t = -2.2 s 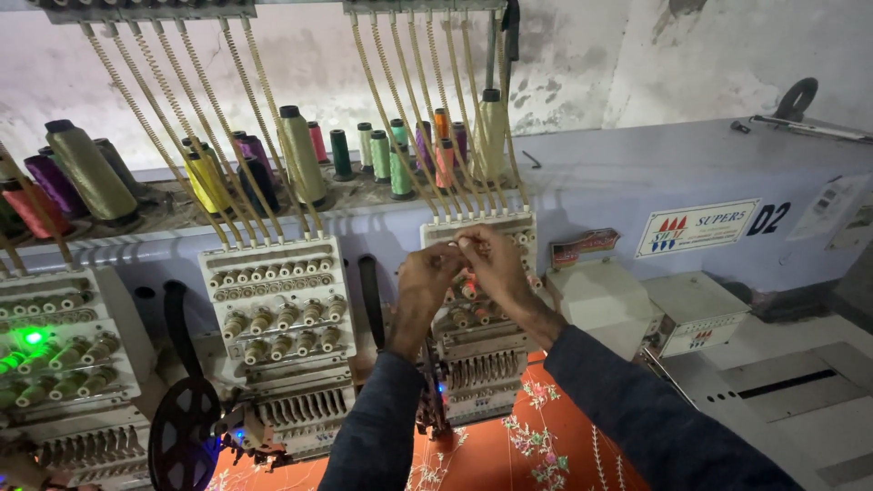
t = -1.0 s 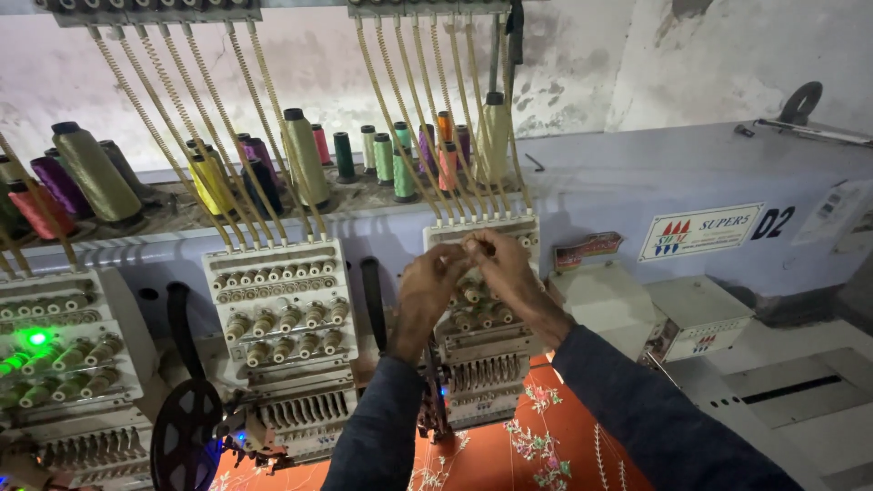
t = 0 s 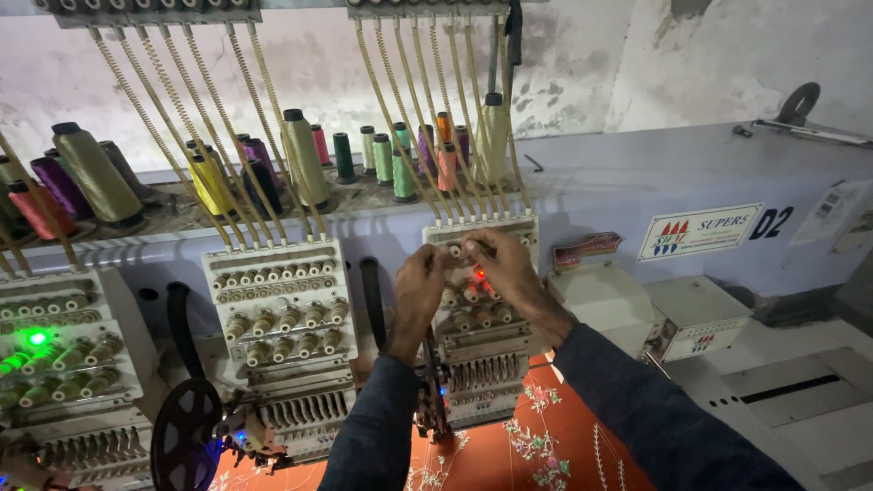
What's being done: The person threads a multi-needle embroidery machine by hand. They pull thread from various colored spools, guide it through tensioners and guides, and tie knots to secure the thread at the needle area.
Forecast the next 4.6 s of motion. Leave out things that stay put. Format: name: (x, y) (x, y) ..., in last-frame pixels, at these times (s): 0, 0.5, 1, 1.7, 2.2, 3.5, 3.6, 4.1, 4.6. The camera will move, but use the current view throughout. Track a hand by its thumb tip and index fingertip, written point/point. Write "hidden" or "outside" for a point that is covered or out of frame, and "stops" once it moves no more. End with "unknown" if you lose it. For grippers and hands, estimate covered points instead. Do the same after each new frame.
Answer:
thin pale embroidery thread: (456, 248) (461, 250) (457, 249) (460, 240) (458, 241) (457, 252) (458, 250) (444, 256) (419, 263)
left hand: (446, 250)/(446, 261) (456, 252)/(457, 259) (447, 248)/(449, 265) (443, 258)/(435, 261) (435, 261)/(434, 261) (444, 282)/(426, 289) (432, 278)/(430, 294) (429, 248)/(433, 263) (397, 231)/(405, 233)
right hand: (464, 243)/(459, 240) (470, 240)/(462, 238) (467, 241)/(459, 235) (483, 218)/(482, 209) (478, 224)/(479, 216) (476, 227)/(477, 215) (481, 225)/(481, 219) (462, 252)/(467, 267) (446, 263)/(430, 264)

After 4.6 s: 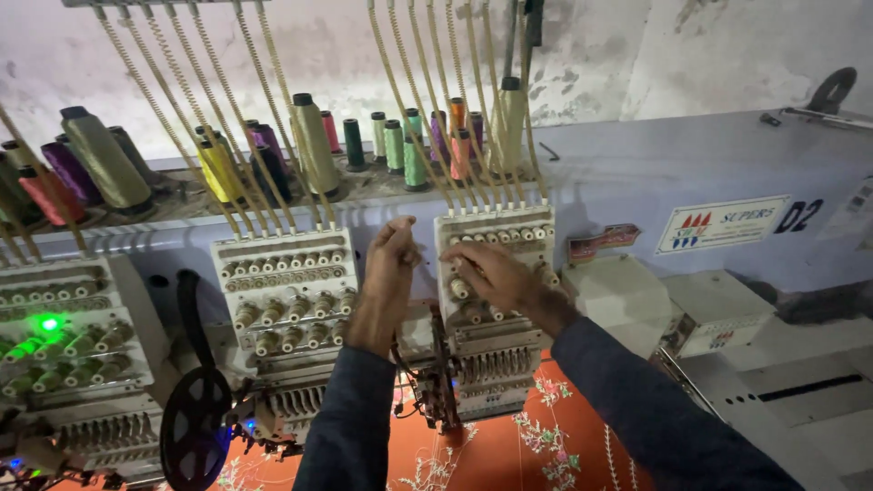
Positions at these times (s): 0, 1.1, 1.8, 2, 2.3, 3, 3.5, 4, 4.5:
thin pale embroidery thread: (430, 255) (441, 274) (439, 276) (442, 270) (435, 282) (420, 288) (421, 291) (423, 286) (415, 299)
left hand: (407, 221)/(416, 224) (435, 307)/(432, 292) (400, 305)/(402, 290) (433, 300)/(431, 265) (440, 300)/(443, 290) (423, 259)/(427, 266) (438, 256)/(431, 250) (433, 252)/(426, 254) (434, 262)/(437, 285)
right hand: (458, 255)/(441, 256) (466, 244)/(457, 259) (463, 242)/(455, 260) (461, 251)/(452, 265) (443, 258)/(432, 278) (426, 310)/(423, 318) (425, 317)/(417, 331) (436, 314)/(412, 332) (417, 334)/(417, 348)

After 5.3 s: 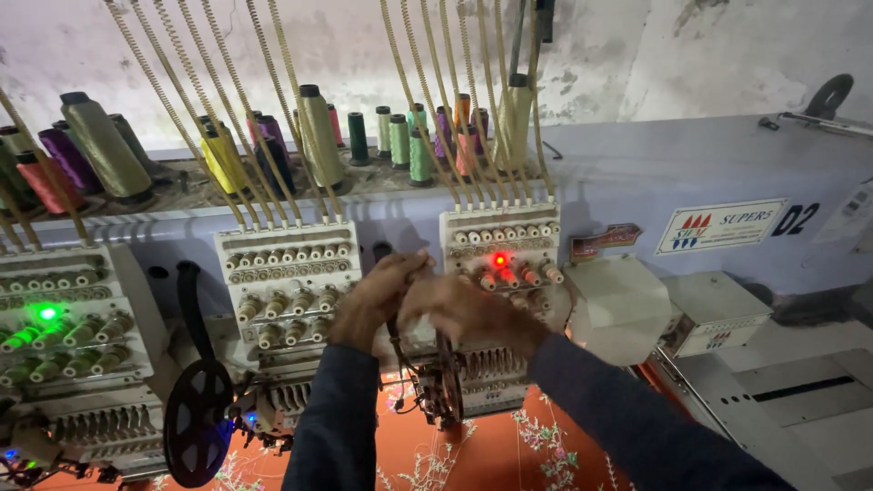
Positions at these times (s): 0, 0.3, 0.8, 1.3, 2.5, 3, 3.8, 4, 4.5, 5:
thin pale embroidery thread: (413, 282) (418, 255) (427, 247) (438, 246) (443, 242) (442, 248) (439, 240) (438, 243) (436, 241) (441, 235)
left hand: (430, 252)/(432, 267) (437, 263)/(443, 263) (429, 250)/(428, 264) (439, 250)/(444, 252) (441, 243)/(437, 246) (443, 251)/(440, 249) (428, 231)/(426, 236) (425, 233)/(425, 235) (420, 237)/(420, 235) (424, 236)/(435, 237)
right hand: (431, 319)/(399, 324) (453, 279)/(412, 242) (432, 254)/(426, 244) (439, 231)/(435, 235) (445, 234)/(443, 240) (448, 233)/(442, 243) (442, 235)/(443, 245) (440, 237)/(444, 243) (448, 229)/(441, 232) (451, 226)/(444, 234)

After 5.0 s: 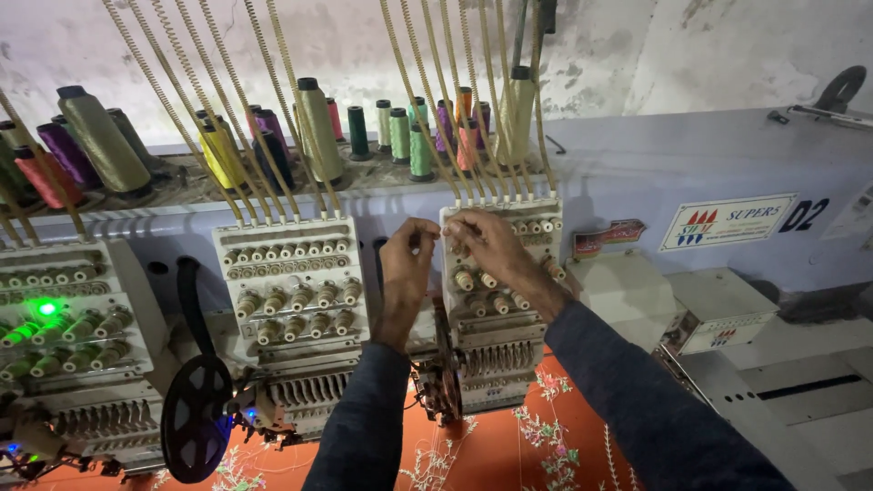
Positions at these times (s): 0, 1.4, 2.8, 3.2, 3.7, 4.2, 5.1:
left hand: (425, 233)/(436, 233) (410, 226)/(419, 230) (407, 231)/(418, 243) (390, 234)/(401, 234) (393, 238)/(403, 236) (398, 251)/(401, 242) (423, 240)/(425, 239)
right hand: (452, 223)/(445, 231) (448, 227)/(443, 230) (451, 223)/(446, 225) (457, 217)/(452, 224) (453, 217)/(453, 225) (443, 210)/(442, 211) (457, 212)/(451, 207)

